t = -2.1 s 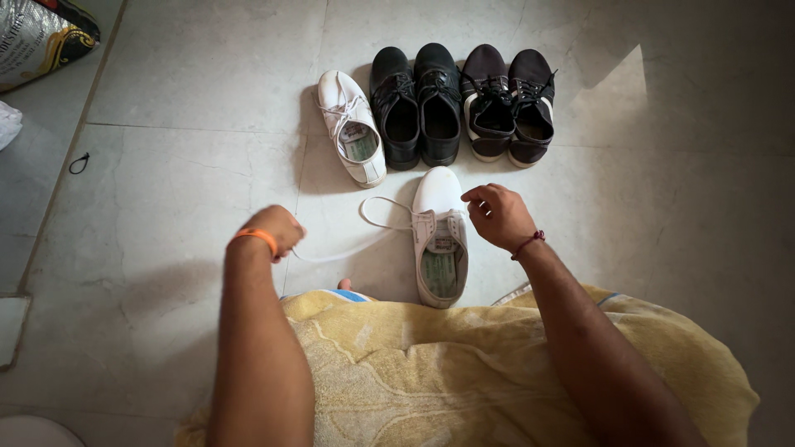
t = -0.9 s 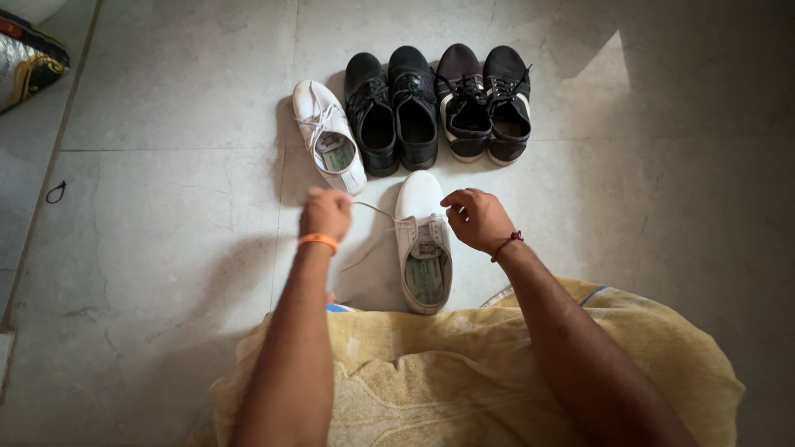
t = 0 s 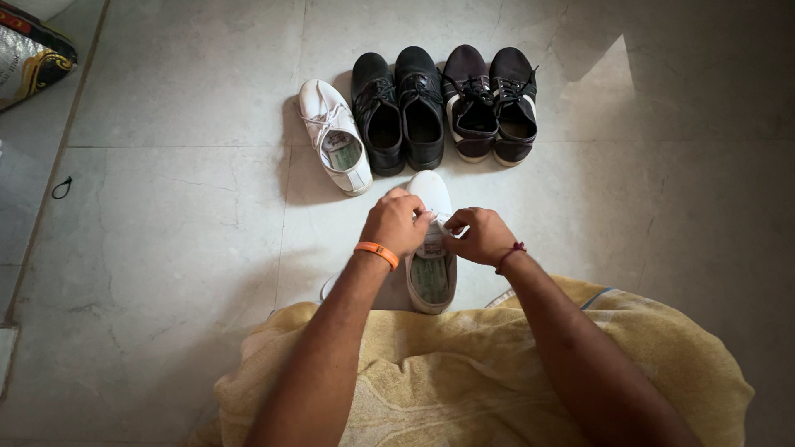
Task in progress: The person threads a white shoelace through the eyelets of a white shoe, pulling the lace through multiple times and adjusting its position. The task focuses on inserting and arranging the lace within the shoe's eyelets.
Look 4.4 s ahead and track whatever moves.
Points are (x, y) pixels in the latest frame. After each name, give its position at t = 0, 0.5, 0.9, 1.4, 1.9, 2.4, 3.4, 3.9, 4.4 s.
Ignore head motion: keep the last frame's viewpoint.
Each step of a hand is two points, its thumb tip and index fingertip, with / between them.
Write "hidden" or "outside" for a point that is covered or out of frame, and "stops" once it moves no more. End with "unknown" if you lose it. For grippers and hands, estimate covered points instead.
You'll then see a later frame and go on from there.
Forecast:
white shoelace: (434, 220) (373, 234) (373, 233) (372, 232) (371, 231) (373, 233) (460, 217) (500, 203) (497, 206)
left hand: (427, 215)/(421, 216) (436, 225)/(431, 227) (437, 228)/(435, 228) (435, 223)/(434, 224) (438, 226)/(434, 226) (441, 225)/(437, 223) (414, 219)/(412, 208) (425, 224)/(431, 214) (408, 237)/(405, 229)
right hand: (445, 241)/(448, 228) (452, 233)/(455, 233) (456, 234)/(454, 229) (456, 233)/(453, 230) (456, 233)/(454, 229) (454, 223)/(456, 225) (584, 181)/(586, 178) (711, 126)/(703, 134) (709, 131)/(702, 136)

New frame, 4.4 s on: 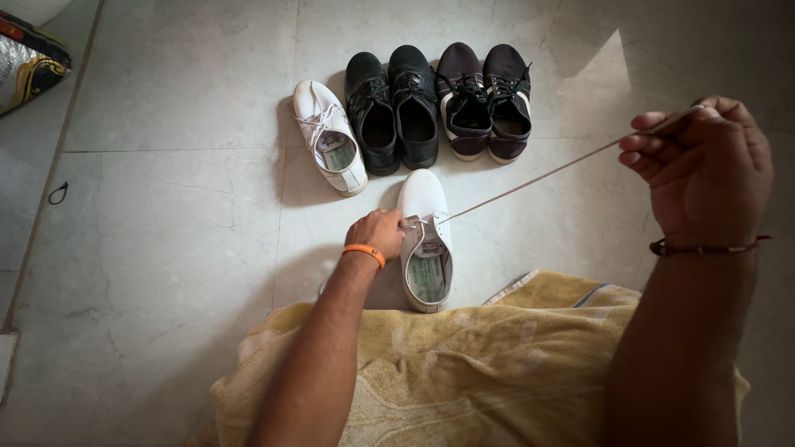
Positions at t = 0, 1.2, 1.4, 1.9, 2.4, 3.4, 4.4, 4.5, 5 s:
white shoelace: (491, 201) (487, 201) (470, 208) (424, 216) (417, 218) (408, 221) (371, 205) (370, 206) (376, 229)
left hand: (404, 234)/(401, 226) (396, 239)/(395, 234) (409, 235)/(402, 229) (415, 240)/(410, 226) (410, 232)/(409, 224) (399, 217)/(397, 216) (241, 154)/(247, 154) (233, 152)/(239, 154) (300, 209)/(302, 214)
right hand: (704, 122)/(696, 126) (670, 112)/(669, 113) (591, 129)/(587, 117) (434, 217)/(432, 213) (426, 231)/(426, 225) (424, 232)/(421, 220) (427, 233)/(433, 208) stops

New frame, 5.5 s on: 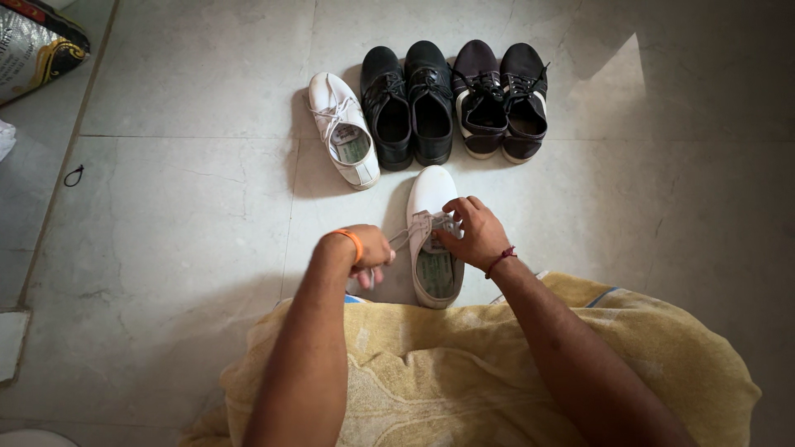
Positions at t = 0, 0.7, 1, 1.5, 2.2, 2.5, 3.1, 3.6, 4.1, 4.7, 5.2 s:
white shoelace: (400, 237) (422, 219) (413, 219) (406, 217) (394, 209) (392, 205) (392, 218) (398, 220) (428, 221) (448, 219) (448, 224)
left hand: (392, 259)/(390, 268) (414, 225)/(413, 220) (410, 222)/(405, 217) (375, 198)/(374, 201) (299, 169)/(310, 170) (267, 161)/(284, 155) (337, 146)/(336, 142) (381, 158)/(383, 156) (424, 204)/(429, 194) (439, 223)/(443, 223) (446, 224)/(444, 221)
right hand: (437, 234)/(447, 211) (437, 237)/(446, 213) (437, 236)/(447, 212) (438, 237)/(447, 214) (438, 236)/(449, 213) (438, 236)/(449, 215) (443, 241)/(460, 223) (447, 239)/(459, 231) (453, 236)/(459, 232) (458, 231)/(466, 233) (457, 229)/(461, 237)

